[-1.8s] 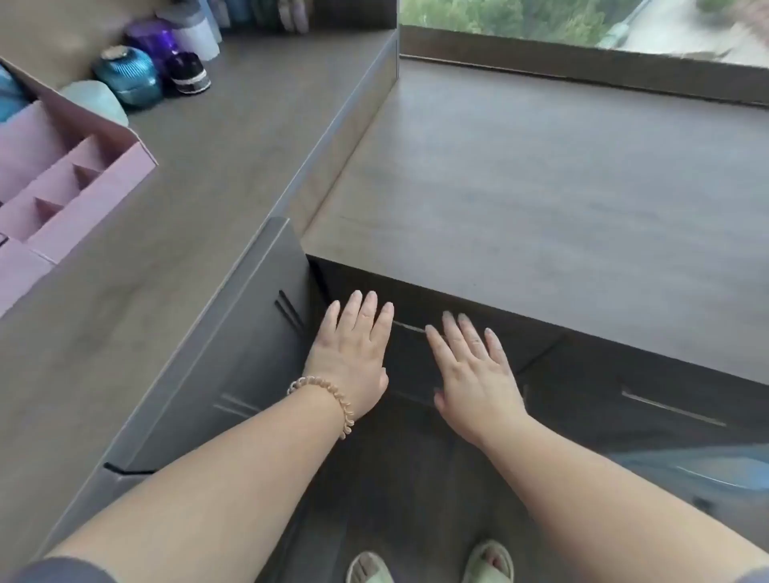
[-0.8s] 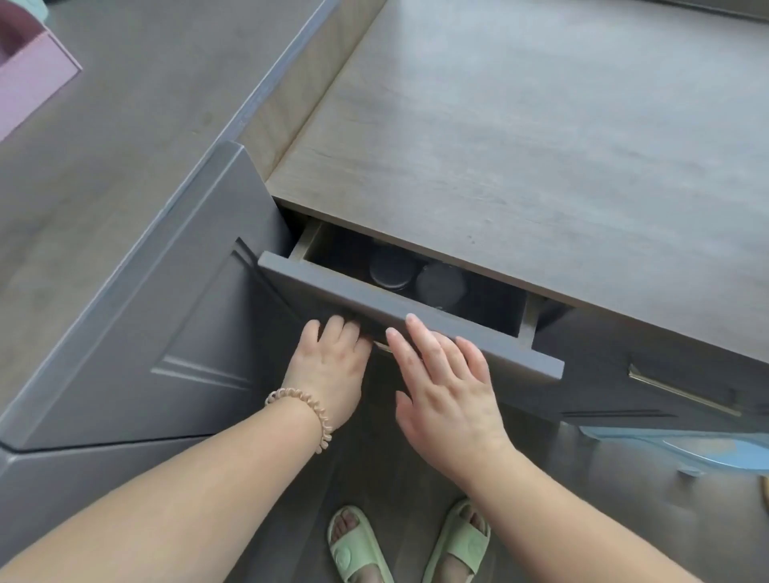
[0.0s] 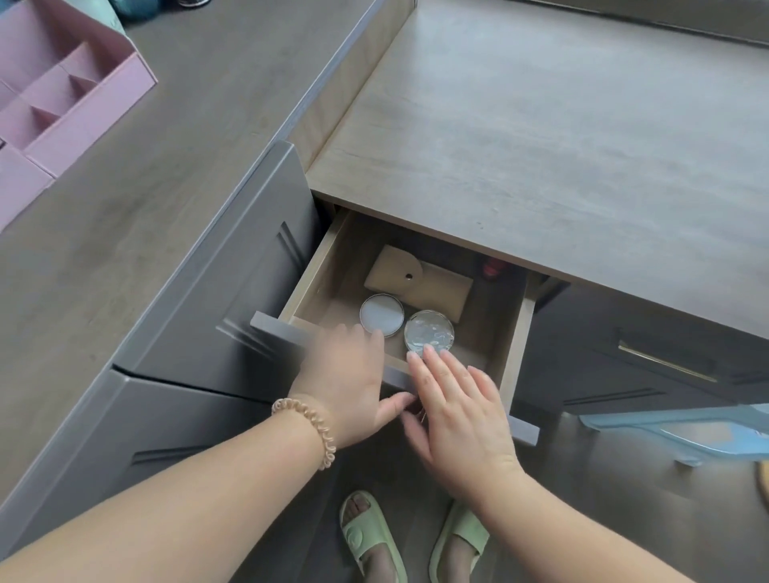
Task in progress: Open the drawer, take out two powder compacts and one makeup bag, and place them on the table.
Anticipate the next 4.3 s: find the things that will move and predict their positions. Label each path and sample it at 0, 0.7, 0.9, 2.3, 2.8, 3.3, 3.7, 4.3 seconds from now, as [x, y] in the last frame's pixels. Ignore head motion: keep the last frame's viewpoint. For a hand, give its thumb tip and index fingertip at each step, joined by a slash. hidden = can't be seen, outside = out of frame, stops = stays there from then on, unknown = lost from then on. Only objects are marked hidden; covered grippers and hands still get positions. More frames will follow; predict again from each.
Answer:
plain silver powder compact: [381, 315] [385, 316] [389, 319] [443, 156] [434, 164] stops
marbled-lid powder compact: [429, 333] [420, 343] [416, 345] [490, 148] [484, 133] stops
beige makeup pouch: [418, 282] [418, 282] [418, 282] [418, 282] [413, 286] [408, 289] [385, 298] [480, 127]
left hand: [411, 388]/[378, 322] [385, 347]/[379, 302] [385, 335]/[382, 308] [460, 165]/[419, 120] [411, 207]/[392, 176] [383, 305]/[368, 290] [378, 306]/[351, 249] [450, 171]/[429, 100]
right hand: [406, 409]/[418, 356] [424, 364]/[415, 306] [422, 360]/[408, 312] [495, 164]/[481, 126] [451, 271]/[442, 280] [418, 302]/[417, 265] [400, 314]/[382, 262] [496, 138]/[507, 73]

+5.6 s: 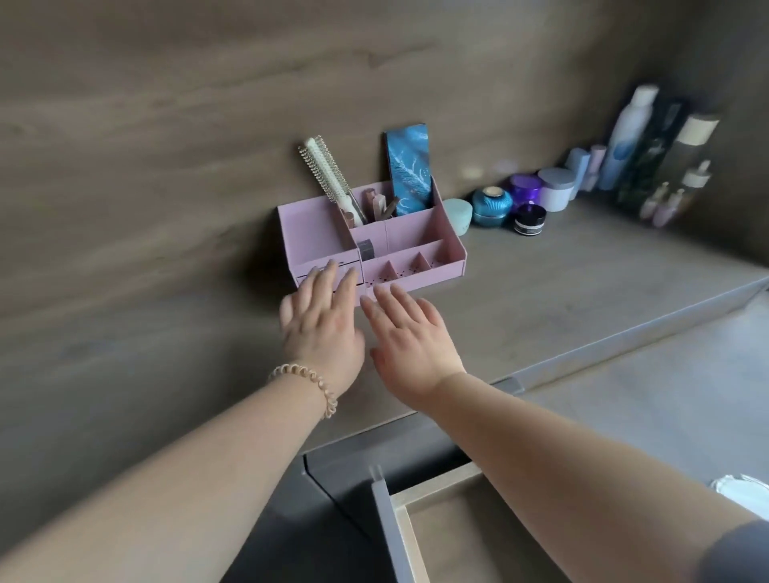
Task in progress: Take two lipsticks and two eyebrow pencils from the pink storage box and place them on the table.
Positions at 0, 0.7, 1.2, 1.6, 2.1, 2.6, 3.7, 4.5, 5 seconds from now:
small pink organizer drawer: [334, 295] [321, 297] [327, 319] [327, 330] [344, 329] stops
black and silver lipstick: hidden hidden [316, 313] [316, 313] [321, 307] [325, 301] [675, 447] [680, 452] [680, 452]
black lipstick cap: hidden hidden [309, 306] [309, 306] [316, 298] [322, 291] [679, 440] stops
pink lip gloss tube: hidden hidden hidden hidden hidden [357, 295] [709, 466] hidden hidden
white lip gloss cap with applicator: hidden hidden [304, 298] [304, 298] [323, 285] [342, 272] [712, 451] [718, 454] [718, 454]
left hand: [344, 327]/[351, 275] [291, 299]/[307, 263] [300, 309]/[305, 260] [321, 323]/[303, 261] [341, 316]/[322, 316] [336, 307]/[319, 287] [672, 451]/[671, 437] [463, 322]/[466, 270] [346, 242]/[333, 203]
right hand: [375, 346]/[366, 294] [342, 312]/[330, 291] [350, 335]/[347, 331] [335, 316]/[345, 321] [341, 299]/[362, 310] [349, 287]/[366, 294] [706, 455]/[706, 464] [492, 319]/[488, 265] [384, 226]/[392, 197]

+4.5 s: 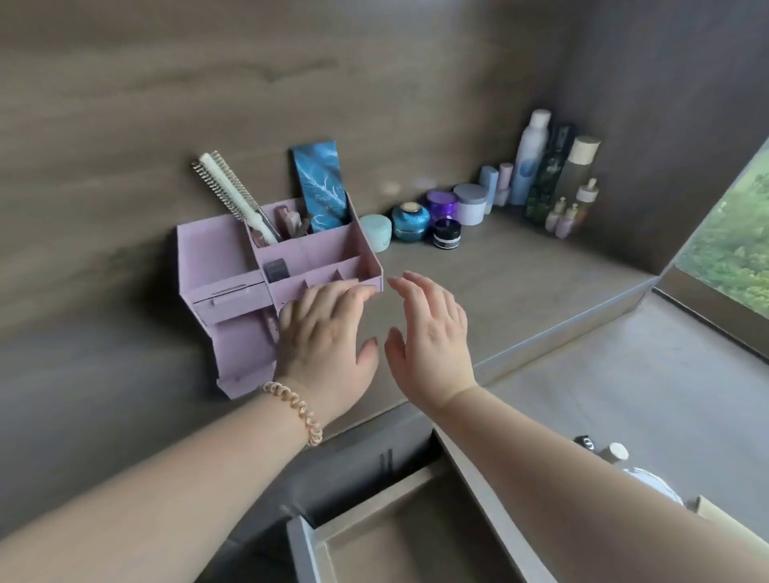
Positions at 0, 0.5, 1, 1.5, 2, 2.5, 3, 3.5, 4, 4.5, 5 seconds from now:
pink lip gloss tube: hidden hidden hidden hidden hidden hidden hidden [609, 472] [609, 472] [609, 472] [646, 498]
white lip gloss cap with applicator: [614, 453] [614, 453] [614, 453] [614, 453] [614, 453] [614, 453] [614, 453] [614, 453] [614, 453] [614, 453] [659, 483]
pair of brown eyebrow pencils: [303, 226] [303, 226] [296, 216] [257, 217] [256, 211] [290, 245] [551, 436] outside outside outside outside
left hand: [368, 343]/[369, 290] [249, 263]/[235, 221] [267, 266]/[238, 225] [268, 268]/[240, 229] [269, 265]/[244, 228] [269, 274]/[245, 226] [499, 433]/[502, 437] outside [626, 577]/[585, 558] [619, 546]/[597, 531] [604, 509]/[584, 476]
right hand: [400, 339]/[393, 284] [298, 244]/[305, 214] [285, 209]/[296, 210] [263, 231]/[257, 230] [252, 220]/[261, 218] [321, 224]/[318, 227] [551, 411]/[539, 400] [736, 581]/[734, 566] [672, 574]/[687, 531] [661, 505]/[659, 487] [633, 464]/[616, 451]

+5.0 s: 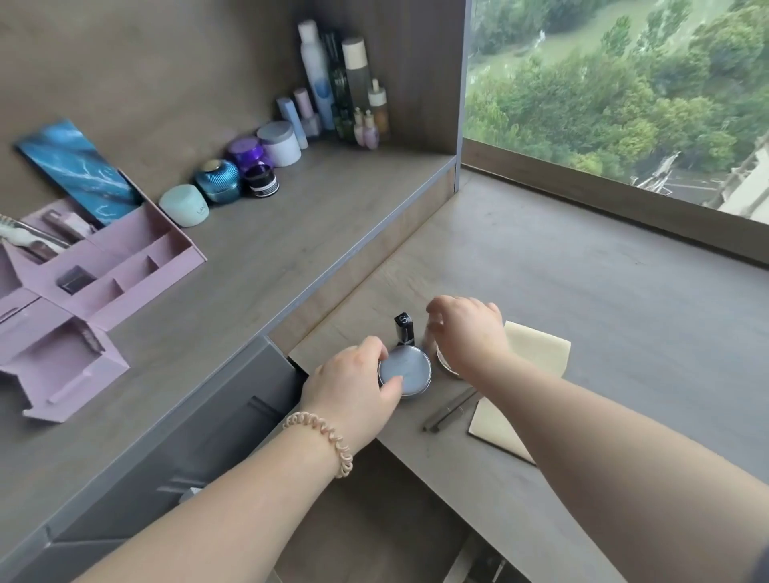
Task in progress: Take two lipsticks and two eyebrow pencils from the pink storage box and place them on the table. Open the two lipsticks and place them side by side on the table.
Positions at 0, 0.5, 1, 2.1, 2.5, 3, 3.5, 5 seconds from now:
black and silver lipstick: [405, 333] [405, 333] [405, 333] [405, 333] [405, 333] [405, 333] [405, 333] [474, 375]
black lipstick cap: [404, 322] [404, 322] [404, 322] [404, 322] [404, 322] [404, 322] hidden [449, 341]
pink lip gloss tube: [435, 340] [446, 350] [485, 461] [493, 424] [573, 447] [563, 430] stops
white lip gloss cap with applicator: [442, 325] [465, 336] hidden [564, 404] [600, 398] [583, 420] hidden [591, 421]
left hand: [400, 364]/[387, 346] [460, 356]/[449, 365] [511, 490]/[488, 525] [512, 397]/[499, 444] [587, 468]/[577, 459] [579, 442]/[571, 428] [446, 337]/[425, 331] [493, 346]/[464, 355]
right hand: [442, 320]/[432, 315] [476, 328]/[469, 348] [480, 402]/[515, 481] [568, 412]/[569, 406] [594, 397]/[598, 400] [577, 436]/[582, 406] [531, 362]/[527, 346] [463, 381]/[489, 403]

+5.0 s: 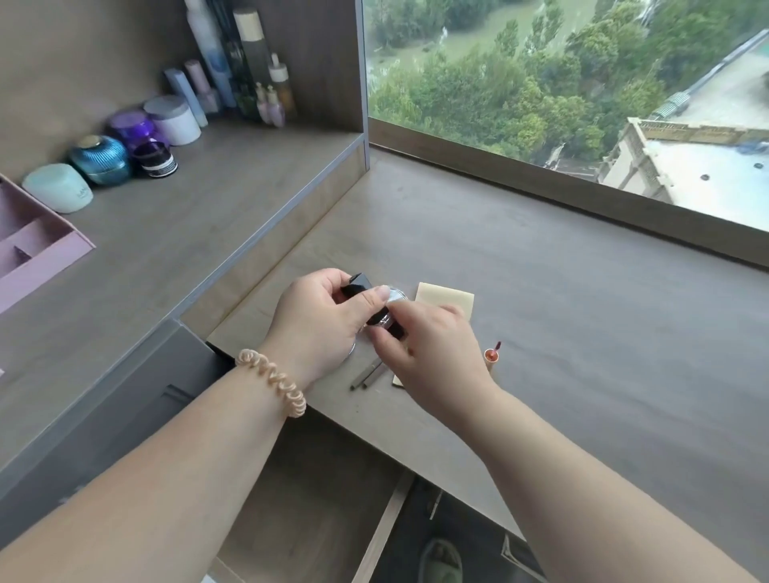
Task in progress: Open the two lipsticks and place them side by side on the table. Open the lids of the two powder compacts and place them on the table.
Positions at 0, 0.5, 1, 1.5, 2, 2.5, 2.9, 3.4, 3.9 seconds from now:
plain silver powder compact: [330, 336] [330, 336] [330, 336] [330, 336] [330, 336] [330, 336] [326, 338] [302, 321] [355, 356]
black and silver lipstick: [384, 317] [502, 352] [505, 381] [498, 376] [503, 371] stops
black lipstick cap: [359, 288] [327, 171] [462, 394] [473, 387] [479, 380] [479, 380] [479, 380] hidden hidden
left hand: [395, 284]/[374, 301] [321, 167]/[308, 159] [467, 396]/[462, 378] [479, 391]/[479, 377] [494, 398]/[471, 373] [354, 351]/[350, 329] [308, 378]/[292, 335] [322, 353]/[309, 304] [373, 392]/[366, 341]
right hand: [374, 322]/[399, 339] [491, 361]/[486, 357] [486, 391]/[495, 384] [493, 382]/[500, 377] [498, 400]/[518, 361] [413, 330]/[415, 302] [338, 356]/[320, 319] [295, 346]/[298, 310] [363, 376]/[354, 342]

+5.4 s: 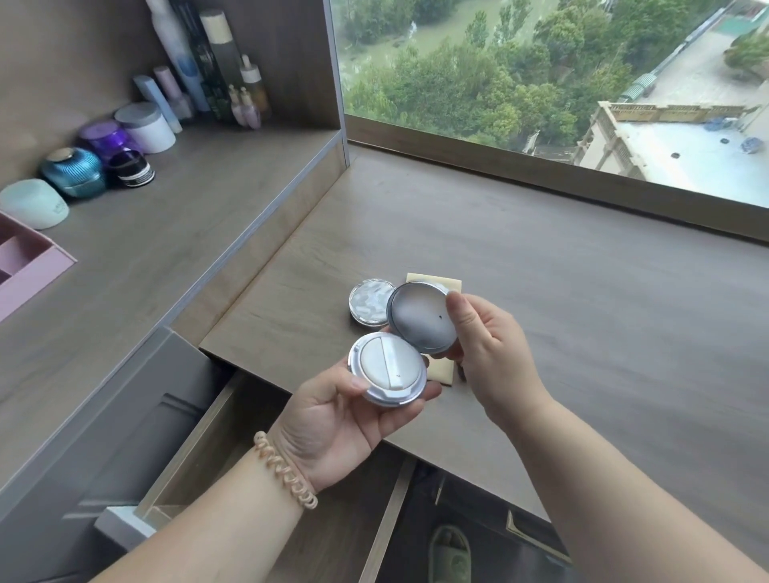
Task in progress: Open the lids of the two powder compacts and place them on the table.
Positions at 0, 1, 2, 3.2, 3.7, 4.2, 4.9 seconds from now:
plain silver powder compact: [396, 355] [352, 346] [324, 333] stops
marbled-lid powder compact: [373, 302] [373, 302] [373, 288] [389, 328] [395, 398] [404, 405] [407, 390]
left hand: [383, 393]/[417, 344] [346, 351]/[354, 348] [325, 313]/[285, 303] [366, 358]/[394, 309] [387, 427]/[390, 384] [393, 431]/[397, 389] [400, 400]/[396, 374]
right hand: [447, 292]/[420, 317] [393, 335]/[404, 306] [351, 295]/[376, 261] [433, 267]/[384, 296] [401, 303]/[393, 346] [416, 360]/[416, 331] [417, 373]/[420, 315]

